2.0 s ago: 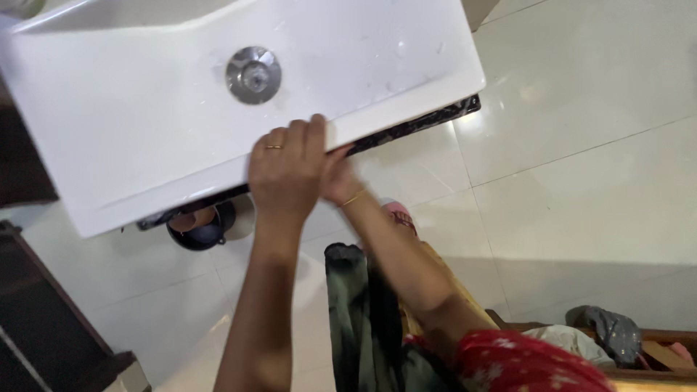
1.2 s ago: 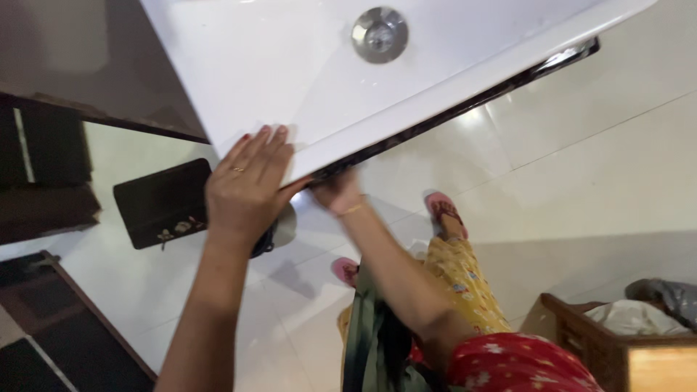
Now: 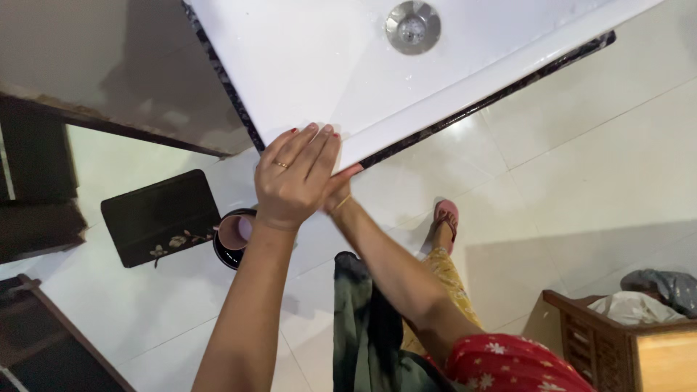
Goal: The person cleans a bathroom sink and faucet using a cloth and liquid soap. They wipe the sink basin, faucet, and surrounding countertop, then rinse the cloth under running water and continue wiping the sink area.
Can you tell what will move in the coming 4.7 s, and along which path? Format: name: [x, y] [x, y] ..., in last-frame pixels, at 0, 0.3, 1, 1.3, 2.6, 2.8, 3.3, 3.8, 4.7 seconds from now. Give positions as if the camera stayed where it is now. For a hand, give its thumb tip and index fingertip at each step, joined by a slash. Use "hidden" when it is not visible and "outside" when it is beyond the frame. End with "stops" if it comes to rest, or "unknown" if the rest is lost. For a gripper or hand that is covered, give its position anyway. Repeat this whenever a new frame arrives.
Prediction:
dark scrub pad: hidden hidden hidden [335, 173] [225, 45] [275, 117] [236, 31] [251, 63] [276, 117]
left hand: [358, 160]/[334, 136] [313, 174]/[281, 138] [270, 251]/[276, 241] [283, 244]/[291, 235] [246, 68]/[218, 37] [288, 122]/[278, 104] [243, 53]/[243, 33] [296, 135]/[275, 110] [299, 143]/[279, 116]
right hand: [339, 149]/[314, 137] [399, 131]/[372, 124] [395, 135]/[362, 131] [338, 153]/[328, 151] [240, 101]/[215, 54] [245, 99]/[221, 53] [252, 155]/[232, 130] [248, 159]/[230, 139] [238, 163]/[224, 142]

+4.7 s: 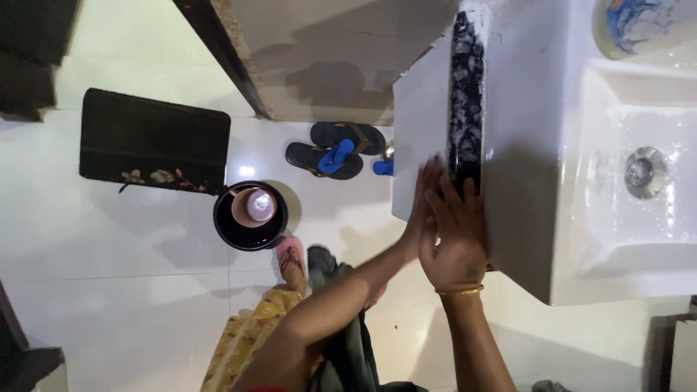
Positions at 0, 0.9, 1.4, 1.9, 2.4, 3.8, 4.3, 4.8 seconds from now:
dark scrub pad: [438, 166] [444, 77] [416, 167] [428, 78] [437, 171] hidden hidden [424, 141]
left hand: [450, 203]/[441, 166] [444, 104]/[440, 73] [425, 182]/[412, 158] [433, 93]/[423, 70] [451, 199]/[435, 164] [399, 170]/[402, 162] [452, 100]/[435, 74] [426, 134]/[424, 119]
right hand: [434, 219]/[430, 191] [430, 227]/[428, 202] [434, 220]/[437, 197] [437, 223]/[439, 203] [435, 222]/[437, 202] [438, 219]/[440, 197] [446, 224]/[448, 206] [445, 230]/[447, 214]

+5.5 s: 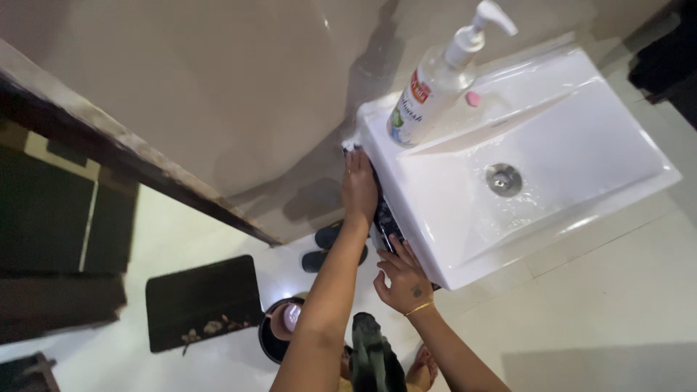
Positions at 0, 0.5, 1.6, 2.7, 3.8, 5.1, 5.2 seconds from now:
clear handwash pump bottle: [429, 94] [429, 94] [417, 114] [413, 144] [382, 145] [397, 132] [402, 135]
dark scrub pad: [378, 213] [387, 217] outside outside [471, 54] [545, 107] [525, 112]
left hand: [363, 173]/[362, 154] [388, 216]/[382, 212] [466, 140]/[419, 124] [468, 156]/[429, 137] [445, 158]/[418, 142] [460, 153]/[414, 125] [461, 151]/[416, 123]
right hand: [383, 271]/[381, 268] [396, 238]/[386, 229] outside outside [484, 61]/[460, 49] [522, 146]/[529, 102] [522, 147]/[516, 110]

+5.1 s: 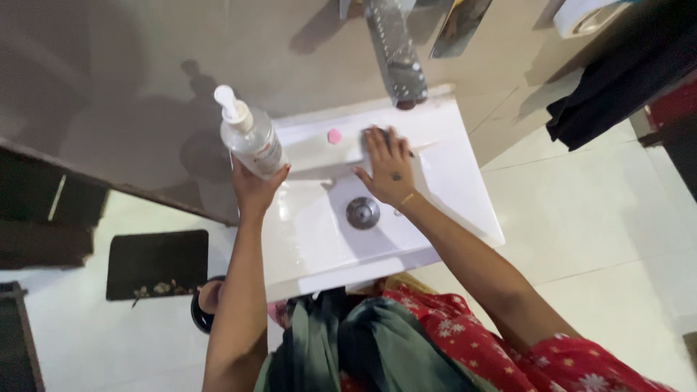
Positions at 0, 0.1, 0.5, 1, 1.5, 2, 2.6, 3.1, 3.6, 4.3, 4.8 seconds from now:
clear handwash pump bottle: [253, 142] [255, 146] [256, 139] [232, 170] [230, 173] [230, 174] [232, 174] [241, 179] [255, 178] [255, 172] [255, 170]
dark scrub pad: [382, 139] [365, 141] [373, 165] [325, 178] [332, 173] [320, 171] [410, 131] [368, 6] [370, 19] [437, 22] [417, 21]
left hand: [289, 169]/[249, 141] [289, 168]/[248, 139] [291, 163]/[252, 137] [279, 188]/[264, 174] [275, 190]/[258, 176] [276, 192]/[261, 178] [275, 195]/[256, 178] [279, 202]/[255, 181] [289, 205]/[260, 180] [289, 199]/[257, 173] [288, 196]/[255, 171]
right hand: [358, 170]/[370, 132] [359, 171]/[357, 138] [379, 169]/[372, 164] [332, 180]/[328, 177] [329, 215]/[325, 175] [336, 211]/[320, 175] [409, 134]/[410, 128] outside [374, 2]/outside [448, 26]/[450, 10] [416, 22]/outside

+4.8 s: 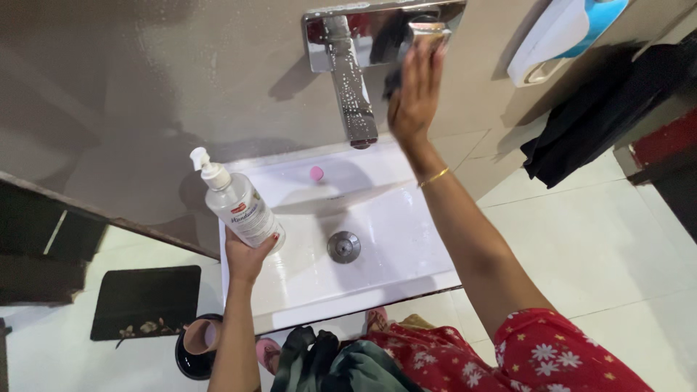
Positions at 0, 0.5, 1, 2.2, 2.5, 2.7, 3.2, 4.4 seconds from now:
dark scrub pad: [396, 81] [433, 39] [403, 104] [400, 102] [396, 134] [386, 122] [373, 71] [319, 56]
chrome faucet lever handle: [423, 52] [423, 52] [411, 73] [421, 68] [423, 68] [423, 68] [419, 48] hidden
right hand: [396, 81]/[407, 51] [442, 45]/[441, 22] [412, 87]/[402, 78] [423, 73]/[410, 77] [417, 111]/[401, 122] [374, 129]/[386, 120] [381, 68]/[378, 62] [354, 56]/[327, 44]

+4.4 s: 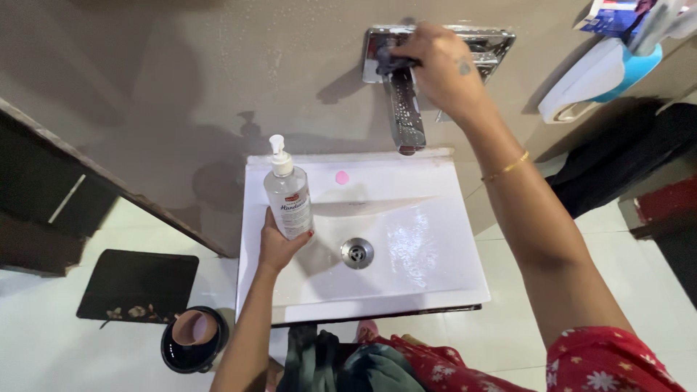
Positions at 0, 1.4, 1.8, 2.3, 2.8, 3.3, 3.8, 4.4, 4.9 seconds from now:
clear handwash pump bottle: [289, 199] [259, 206] [256, 204] [293, 192] [296, 171] stops
dark scrub pad: [392, 59] [330, 59] [301, 142] [367, 263] stops
colorful patterned cloth: hidden hidden hidden hidden hidden hidden outside [613, 252] [564, 253]
left hand: [312, 234]/[289, 206] [288, 236]/[276, 207] [288, 234]/[273, 205] [315, 216]/[289, 184] [316, 227]/[263, 203] [358, 256]/[360, 254] [406, 257]/[410, 255] [570, 277]/[551, 250] [543, 257]/[549, 237]
right hand: [420, 64]/[397, 50] [300, 73]/[303, 39] [304, 162]/[289, 152] [373, 254]/[373, 244] [414, 268]/[410, 262] [458, 278]/[453, 269] outside [644, 270]/[645, 259] [593, 276]/[576, 236]

